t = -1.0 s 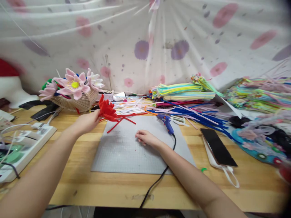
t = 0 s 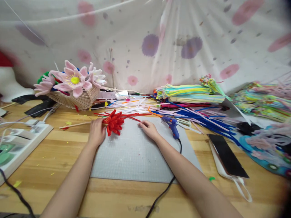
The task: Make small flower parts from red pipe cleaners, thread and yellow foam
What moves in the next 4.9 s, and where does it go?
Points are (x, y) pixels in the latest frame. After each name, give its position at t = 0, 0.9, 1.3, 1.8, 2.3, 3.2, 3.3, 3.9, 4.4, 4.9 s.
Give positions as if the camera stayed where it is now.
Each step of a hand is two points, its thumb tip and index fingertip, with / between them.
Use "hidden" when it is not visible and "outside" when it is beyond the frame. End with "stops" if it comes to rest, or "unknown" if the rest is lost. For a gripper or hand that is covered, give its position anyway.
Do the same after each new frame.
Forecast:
red pipe cleaner: (130, 117) (131, 121) (145, 126) (157, 132) (158, 139) (164, 133) (165, 136) (159, 151) (152, 132) (152, 134)
blue hot glue gun: (173, 125) (173, 125) (173, 125) (173, 125) (172, 123) (178, 120) (179, 122) (184, 129) stops
left hand: (105, 127)/(105, 118) (134, 140)/(135, 131) (136, 120)/(134, 111) (140, 119)/(139, 111) (145, 127)/(146, 120) (151, 132)/(151, 132) (149, 134)/(150, 134) (144, 140)/(144, 137) (128, 131)/(130, 126) (134, 136)/(134, 134)
right hand: (140, 123)/(138, 125) (144, 125)/(143, 125) (150, 132)/(149, 133) (165, 144)/(165, 145) (170, 130)/(171, 126) (176, 126)/(173, 123) (178, 128)/(175, 125) (174, 136)/(175, 129) (162, 121)/(162, 123) (160, 125)/(160, 126)

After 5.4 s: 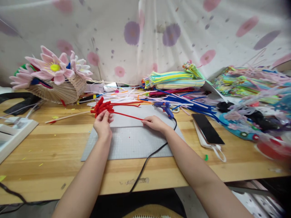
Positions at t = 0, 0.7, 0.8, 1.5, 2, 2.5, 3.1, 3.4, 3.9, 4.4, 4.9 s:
red pipe cleaner: (128, 116) (132, 137) (128, 144) (141, 121) (151, 106) (154, 106) (151, 119) (140, 128) (138, 110) (137, 108) (141, 110)
left hand: (109, 111)/(107, 111) (122, 98)/(120, 97) (136, 106)/(133, 102) (160, 128)/(174, 122) (137, 127)/(137, 128) (135, 123)/(133, 125) (120, 108)/(119, 110) (120, 103)/(120, 105) (113, 102)/(111, 105) (120, 112)/(119, 113) (116, 110)/(114, 112)
right hand: (142, 121)/(144, 126) (140, 124)/(135, 125) (143, 113)/(141, 115) unknown

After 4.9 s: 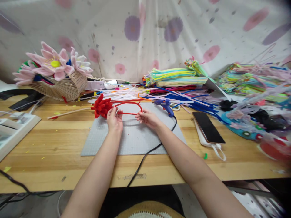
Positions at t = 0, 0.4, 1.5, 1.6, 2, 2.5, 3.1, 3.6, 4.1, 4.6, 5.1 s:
red pipe cleaner: (140, 107) (138, 107) (135, 108) (144, 114) (155, 117) (157, 118) (156, 117) (158, 114) (148, 124) (132, 123) (127, 112)
right hand: (138, 113)/(139, 113) (134, 116)/(134, 113) (159, 93)/(163, 86) (147, 100)/(150, 90) (132, 116)/(132, 117) (133, 115)/(134, 117) (133, 113)/(133, 115) (135, 111)/(136, 114) (127, 117)/(127, 120) (137, 122)/(139, 125) (129, 113)/(131, 117)

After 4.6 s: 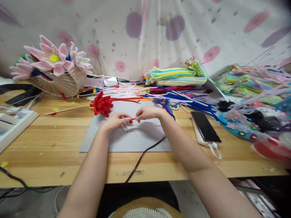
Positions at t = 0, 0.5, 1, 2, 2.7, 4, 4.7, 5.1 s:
red pipe cleaner: (132, 121) (127, 110) (123, 110) (123, 113) (137, 121) (129, 112) (121, 111) (121, 108)
left hand: (132, 119)/(132, 119) (127, 107)/(126, 110) unknown
right hand: (137, 120)/(138, 123) (128, 111)/(130, 115) (124, 112)/(124, 116) (124, 115)/(125, 120) (139, 123)/(143, 127) (132, 111)/(133, 113) (122, 113)/(122, 116) (122, 110)/(120, 109)

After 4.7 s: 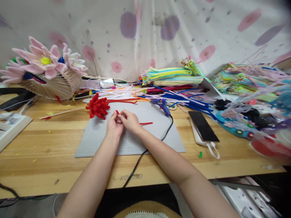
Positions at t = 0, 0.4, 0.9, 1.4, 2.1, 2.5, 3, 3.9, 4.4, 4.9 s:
red pipe cleaner: (118, 113) (117, 110) (126, 118) (124, 119) (119, 111) (127, 114) (123, 113) (121, 112) (125, 115) (119, 114)
left hand: (117, 110)/(116, 114) (116, 108)/(116, 110) (127, 117)/(125, 118) (125, 119)/(123, 119) (119, 107)/(118, 113) (127, 112)/(128, 113) (123, 112)/(121, 114) (119, 109)/(120, 112) (127, 113)/(125, 116) (118, 111)/(117, 114)
right hand: (119, 115)/(118, 118) (118, 112)/(116, 111) (128, 118)/(129, 118) (126, 118)/(127, 119) (121, 112)/(118, 114) (128, 114)/(130, 117) (128, 112)/(129, 115) (122, 111)/(123, 114) (128, 112)/(129, 117) (119, 117)/(119, 122)

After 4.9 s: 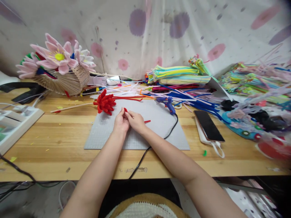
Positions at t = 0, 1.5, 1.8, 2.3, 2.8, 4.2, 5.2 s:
red pipe cleaner: (126, 110) (126, 110) (130, 109) (133, 116) (130, 112) (134, 113) (133, 110)
right hand: (126, 113)/(125, 118) (127, 112)/(125, 116) (132, 109)/(132, 112) (134, 115)/(134, 118) (131, 113)/(129, 116) (135, 113)/(135, 115) (143, 115)/(143, 119)

